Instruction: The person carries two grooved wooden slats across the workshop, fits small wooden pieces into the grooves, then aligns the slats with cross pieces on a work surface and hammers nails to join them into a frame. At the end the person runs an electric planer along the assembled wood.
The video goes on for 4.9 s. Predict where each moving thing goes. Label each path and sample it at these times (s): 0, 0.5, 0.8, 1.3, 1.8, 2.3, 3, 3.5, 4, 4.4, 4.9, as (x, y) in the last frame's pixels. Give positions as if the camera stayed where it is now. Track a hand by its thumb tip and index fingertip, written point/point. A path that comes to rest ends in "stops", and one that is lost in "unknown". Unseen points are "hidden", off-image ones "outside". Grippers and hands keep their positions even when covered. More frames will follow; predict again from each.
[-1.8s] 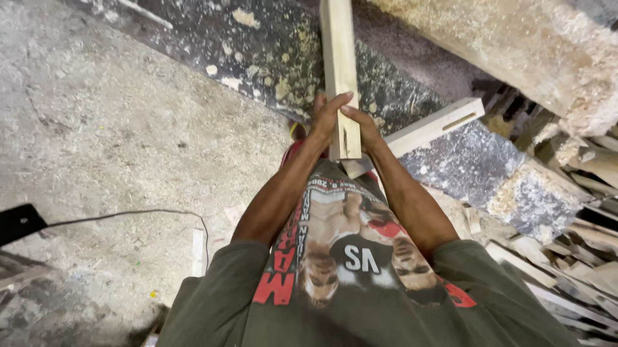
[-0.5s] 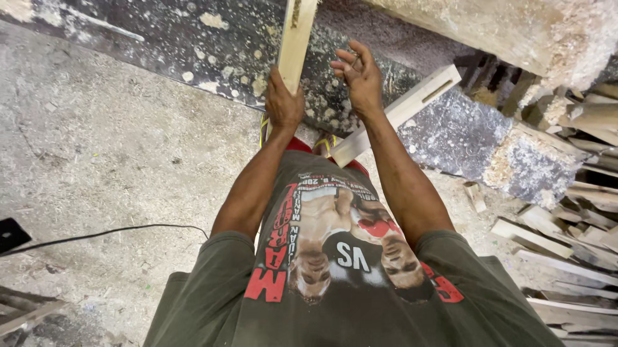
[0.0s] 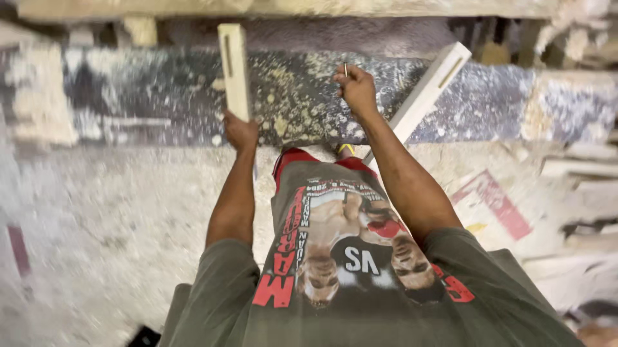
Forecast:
thin metal nail: (346, 70) (417, 152) (460, 266) outside hidden hidden hidden hidden hidden hidden hidden
left hand: (254, 114)/(221, 100) (395, 144)/(395, 138) (432, 248)/(431, 243) outside outside outside outside outside outside outside outside
right hand: (338, 67)/(335, 62) (412, 155)/(410, 147) (456, 266)/(447, 263) outside outside outside outside outside outside outside outside

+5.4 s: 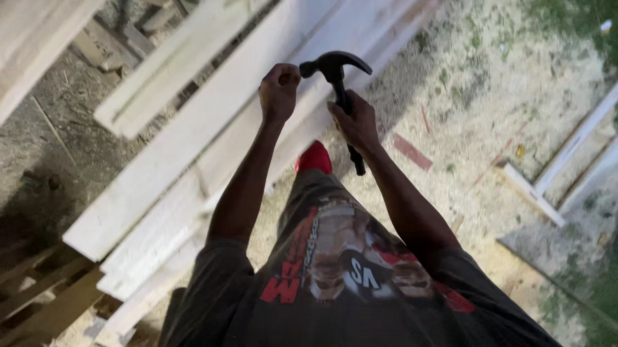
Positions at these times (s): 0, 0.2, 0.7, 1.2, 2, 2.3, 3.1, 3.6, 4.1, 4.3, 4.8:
black claw hammer: (346, 106) (340, 39) (347, 7) outside (363, 162) (388, 339) outside outside outside outside outside
long pale plank with a split end: (212, 29) (212, 29) outside (273, 9) (318, 226) outside outside outside outside outside outside
left hand: (296, 73)/(293, 72) (284, 1)/(275, 5) outside outside (330, 237)/(340, 249) outside outside outside outside outside outside
right hand: (330, 104)/(336, 111) (326, 42)/(334, 52) (332, 13)/(337, 21) outside/(354, 0) (331, 172)/(324, 171) (374, 335)/outside outside outside outside outside outside

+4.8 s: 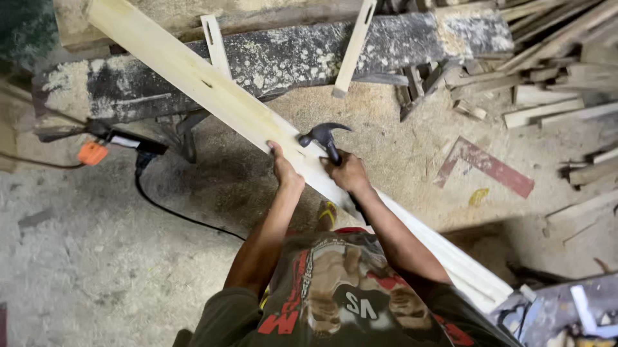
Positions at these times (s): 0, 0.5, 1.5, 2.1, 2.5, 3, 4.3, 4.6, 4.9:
square wooden post with mortise slots: (355, 45) (355, 45) (356, 47) (390, 46) (395, 48) (394, 48) (406, 40) stops
black claw hammer: (334, 157) (344, 91) (381, 60) (419, 67) (420, 66) (406, 53) (423, 48) stops
long pale plank with a split end: (295, 152) (289, 102) (262, 57) (262, 57) (267, 56) (250, 58) stops
left hand: (270, 140)/(282, 131) (243, 93)/(257, 92) (358, 86)/(334, 80) (411, 83)/(389, 76) (393, 55)/(392, 30) (371, 43)/(372, 20) (356, 31)/(351, 6) stops
right hand: (320, 160)/(330, 152) (337, 96)/(341, 91) (369, 54)/(372, 57) (409, 59)/(413, 64) (405, 61)/(421, 55) (393, 52)/(404, 51) (406, 47)/(418, 47) stops

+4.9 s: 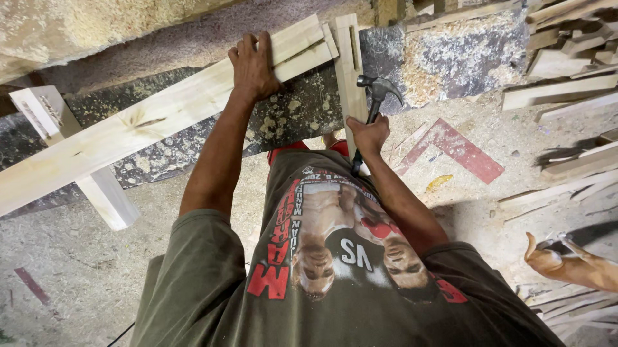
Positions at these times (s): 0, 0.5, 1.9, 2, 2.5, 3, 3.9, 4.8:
black claw hammer: (370, 119) (371, 114) (401, 73) (383, 81) (399, 74) (394, 76) (394, 75) (388, 69)
long pale plank with a split end: (130, 128) (135, 126) (146, 130) stops
left hand: (277, 83)/(268, 32) (315, 72)/(274, 25) (344, 42)/(302, 33) (342, 42)/(303, 36) (345, 41)/(303, 35) (347, 40)/(303, 33) (340, 45)/(305, 38) (338, 43)/(303, 41)
right hand: (344, 111)/(364, 111) (345, 102)/(358, 96) (381, 58)/(384, 54) (371, 68)/(373, 65) (378, 62)/(382, 60) (376, 64)/(378, 61) (377, 66)/(377, 59) (371, 61)/(371, 51)

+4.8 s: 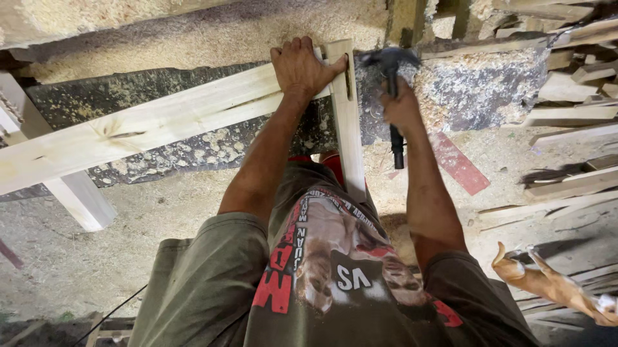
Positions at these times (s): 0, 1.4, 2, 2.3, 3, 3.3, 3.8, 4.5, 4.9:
black claw hammer: (394, 100) (384, 95) (399, 118) (376, 107) (387, 87) (384, 101) (407, 120) (377, 148) (371, 146)
left hand: (345, 61)/(307, 49) (337, 64)/(307, 54) (336, 62)/(306, 51) (335, 63)/(307, 53) (334, 63)/(305, 53) (331, 63)/(304, 52) (330, 63)/(305, 53) (327, 62)/(302, 52) (324, 64)/(298, 51)
right hand: (377, 89)/(379, 78) (366, 83)/(367, 78) (390, 105)/(391, 96) (374, 89)/(375, 83) (367, 73)/(369, 63) (367, 86)/(370, 81) (395, 104)/(397, 98) (365, 134)/(369, 122) (369, 130)/(371, 126)

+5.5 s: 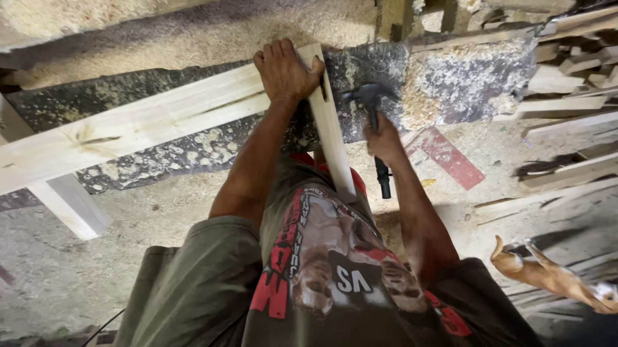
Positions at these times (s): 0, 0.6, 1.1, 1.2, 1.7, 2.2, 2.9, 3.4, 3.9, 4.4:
black claw hammer: (376, 132) (359, 143) (386, 110) (389, 90) (382, 70) (365, 71) (339, 25) outside (352, 75) (355, 108)
left hand: (315, 60)/(289, 48) (315, 56)/(287, 37) (312, 68)/(277, 44) (318, 72)/(275, 49) (317, 72)/(280, 59) (316, 72)/(272, 53) (317, 73)/(268, 55) (317, 75)/(272, 57) (316, 71)/(294, 49) (303, 68)/(291, 37)
right hand: (363, 121)/(365, 117) (345, 130)/(348, 126) (371, 92)/(374, 88) (370, 73)/(376, 71) (358, 58)/(360, 51) (345, 62)/(348, 58) outside (331, 4)/outside (332, 64)/(335, 58) (335, 96)/(344, 88)

